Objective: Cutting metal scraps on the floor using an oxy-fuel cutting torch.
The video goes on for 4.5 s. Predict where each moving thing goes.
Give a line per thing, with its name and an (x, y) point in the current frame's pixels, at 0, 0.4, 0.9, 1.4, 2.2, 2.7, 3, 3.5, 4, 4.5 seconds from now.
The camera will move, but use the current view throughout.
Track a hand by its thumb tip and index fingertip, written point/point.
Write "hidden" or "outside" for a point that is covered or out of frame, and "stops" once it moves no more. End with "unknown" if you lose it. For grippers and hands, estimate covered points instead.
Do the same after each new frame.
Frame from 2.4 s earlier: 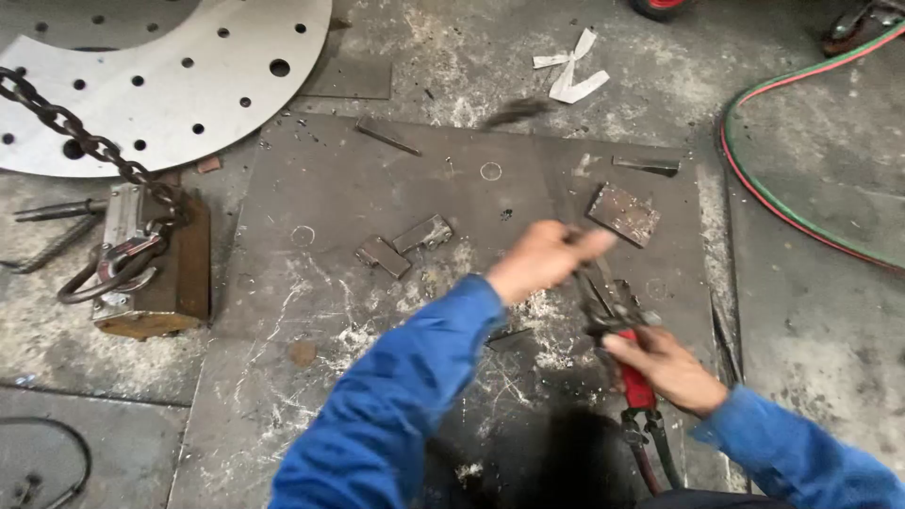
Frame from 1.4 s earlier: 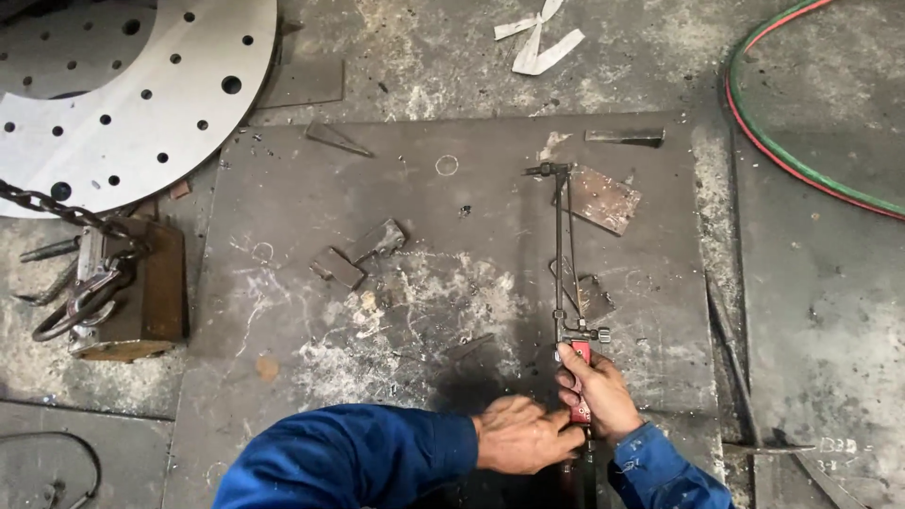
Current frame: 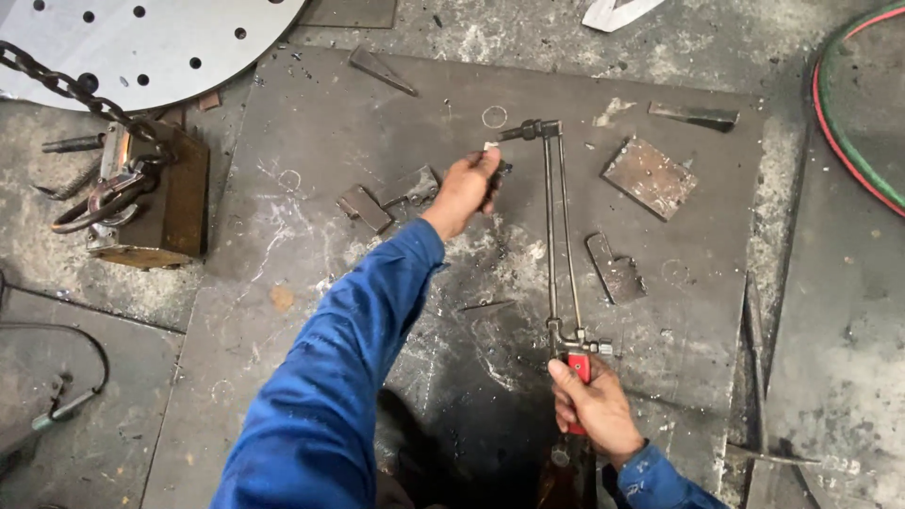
oxy-fuel cutting torch with red handle: (564, 290) (577, 293) (583, 300) (589, 309) (590, 311) (593, 315) (596, 317) (569, 295) (538, 327) (538, 326)
small dark lighter: (498, 168) (497, 175) (528, 410) hidden hidden hidden hidden (469, 356) hidden hidden
left hand: (496, 151)/(501, 169) (521, 163)/(509, 196) (541, 442)/(531, 419) (580, 441)/(559, 426) (573, 445)/(555, 426) (583, 447)/(558, 427) (596, 455)/(560, 423) (480, 360)/(464, 353) (566, 401)/(550, 370) (577, 379)/(565, 353)
right hand: (553, 367)/(563, 378) (562, 368)/(569, 382) (570, 355)/(568, 360) (569, 352)/(579, 368) (573, 355)/(574, 367) (580, 359)/(584, 364) (578, 363)/(583, 369) (563, 345)/(571, 358) (563, 388)/(558, 386) (565, 397)/(558, 387)

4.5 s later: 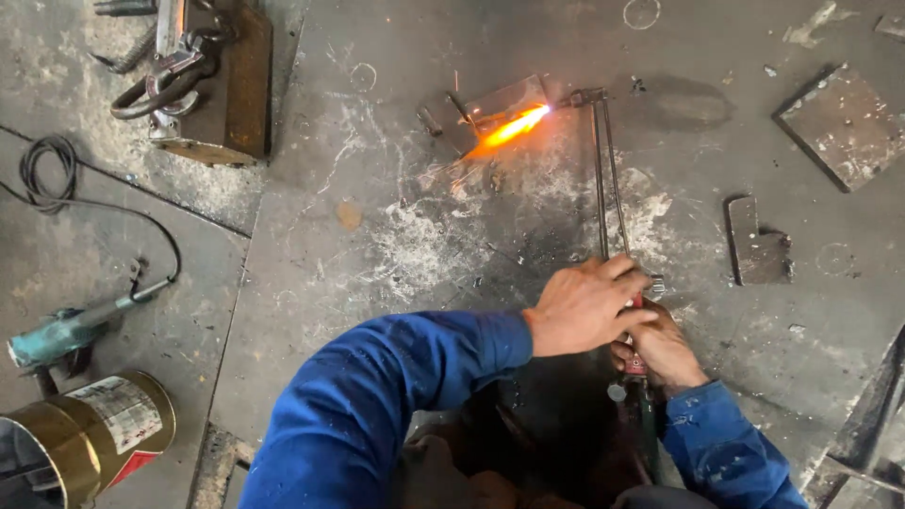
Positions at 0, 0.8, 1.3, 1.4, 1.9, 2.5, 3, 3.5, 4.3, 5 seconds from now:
left hand: (652, 321)/(644, 286) (661, 305)/(652, 271) (657, 294)/(651, 268) (657, 295)/(652, 267) (654, 297)/(649, 271) (604, 414)/(620, 386) (603, 403)/(613, 390) (601, 404)/(617, 395) (603, 405)/(619, 397) (649, 299)/(640, 278)
right hand: (622, 320)/(616, 309) (616, 314)/(623, 316) (610, 311)/(619, 314) (610, 313)/(619, 313) (611, 313)/(620, 315) (599, 305)/(608, 306) (596, 306)/(608, 309) (601, 305)/(607, 303) (603, 304)/(610, 304) (610, 311)/(615, 311)

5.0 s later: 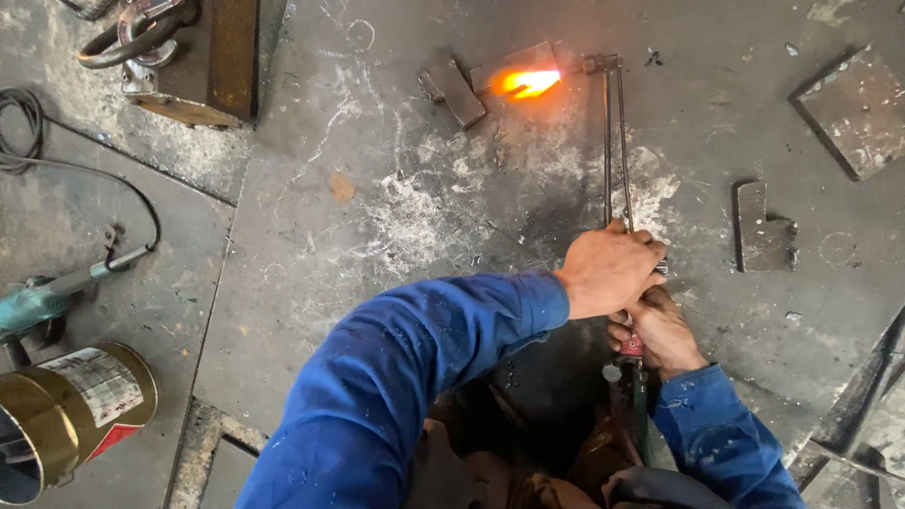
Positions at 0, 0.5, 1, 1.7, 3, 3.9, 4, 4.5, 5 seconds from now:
right hand: (615, 292)/(620, 293) (615, 294)/(616, 298) (613, 298)/(617, 297) (613, 299)/(617, 301) (614, 301)/(615, 303) (612, 298)/(613, 301) (616, 303)/(617, 300) (635, 341)/(618, 345) (620, 335)/(606, 345)

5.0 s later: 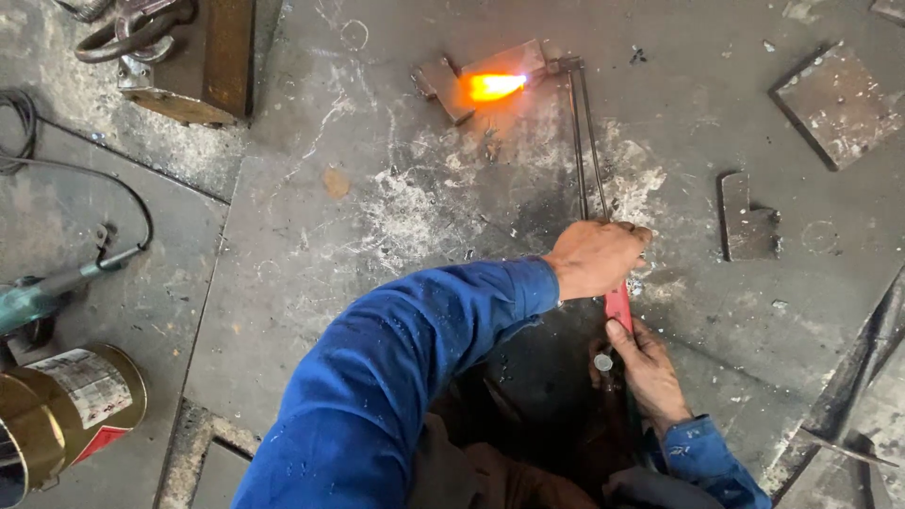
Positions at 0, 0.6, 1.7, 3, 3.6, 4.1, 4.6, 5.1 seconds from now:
left hand: (633, 267)/(630, 247) (638, 268)/(629, 246) (646, 270)/(634, 247) (644, 269)/(632, 244) (646, 270)/(635, 244) stops

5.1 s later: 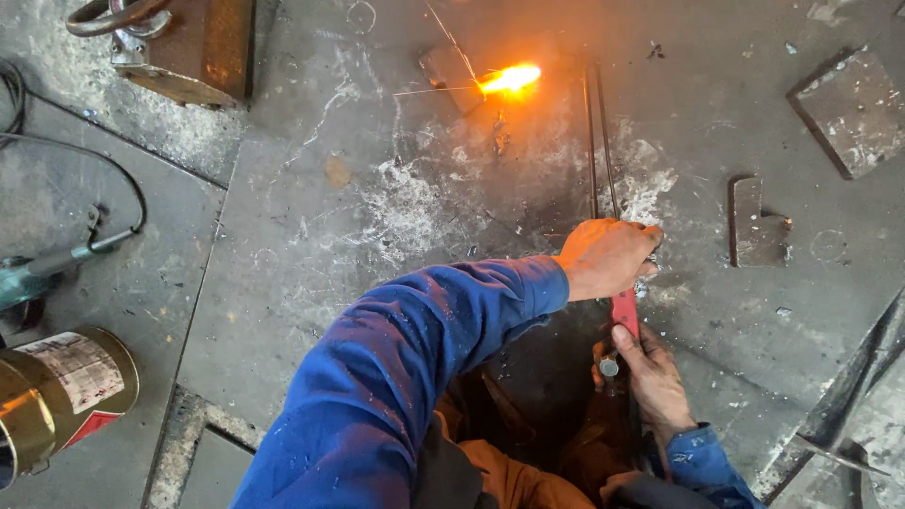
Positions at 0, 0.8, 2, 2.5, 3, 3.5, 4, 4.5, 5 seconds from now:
oxy-fuel cutting torch with red handle: (605, 209) (604, 209) (605, 211) (603, 211) (602, 212) (607, 216) (663, 198) (653, 196) (650, 208)
left hand: (656, 271)/(645, 246) (653, 271)/(643, 246) (655, 273)/(647, 248) (655, 273)/(646, 244) (654, 275)/(646, 247) (660, 277)/(652, 251) (688, 277)/(709, 250) (688, 274)/(692, 257) (685, 278)/(689, 266)
right hand: (618, 331)/(604, 328) (618, 330)/(605, 328) (619, 330)/(606, 331) (619, 331)/(605, 329) (619, 333)/(609, 336) (620, 337)/(608, 342) (641, 334)/(630, 330) (648, 330)/(631, 328) (652, 334)/(637, 333)

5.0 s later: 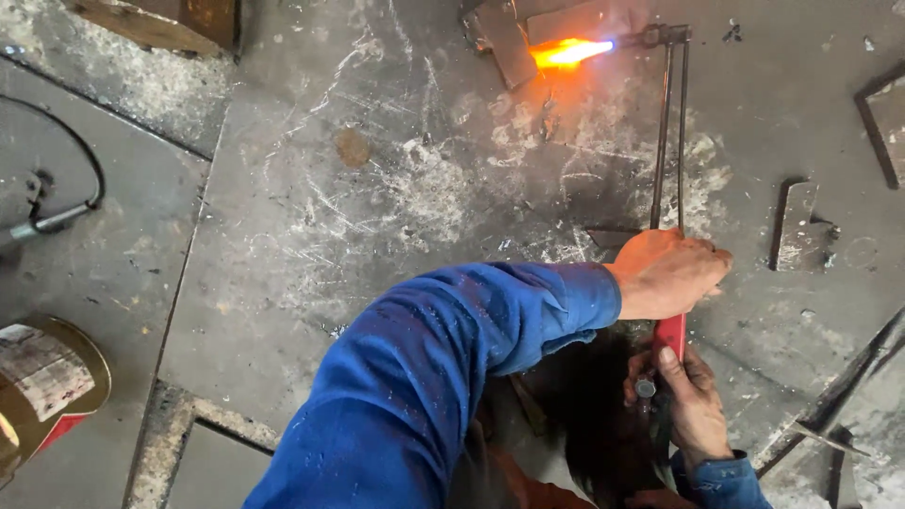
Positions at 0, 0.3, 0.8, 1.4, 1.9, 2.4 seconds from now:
oxy-fuel cutting torch with red handle: (667, 212) (669, 218) (659, 221) (655, 221) (678, 218) (764, 237)
left hand: (698, 289)/(704, 276) (711, 296)/(704, 280) (706, 295)/(698, 277) (701, 295)/(692, 274) (717, 298)/(710, 272) (727, 289)/(765, 260)
right hand: (665, 350)/(646, 345) (666, 353)/(647, 352) (660, 353)/(644, 350) (657, 351)/(638, 345) (666, 350)/(646, 350) (715, 345)/(688, 339)

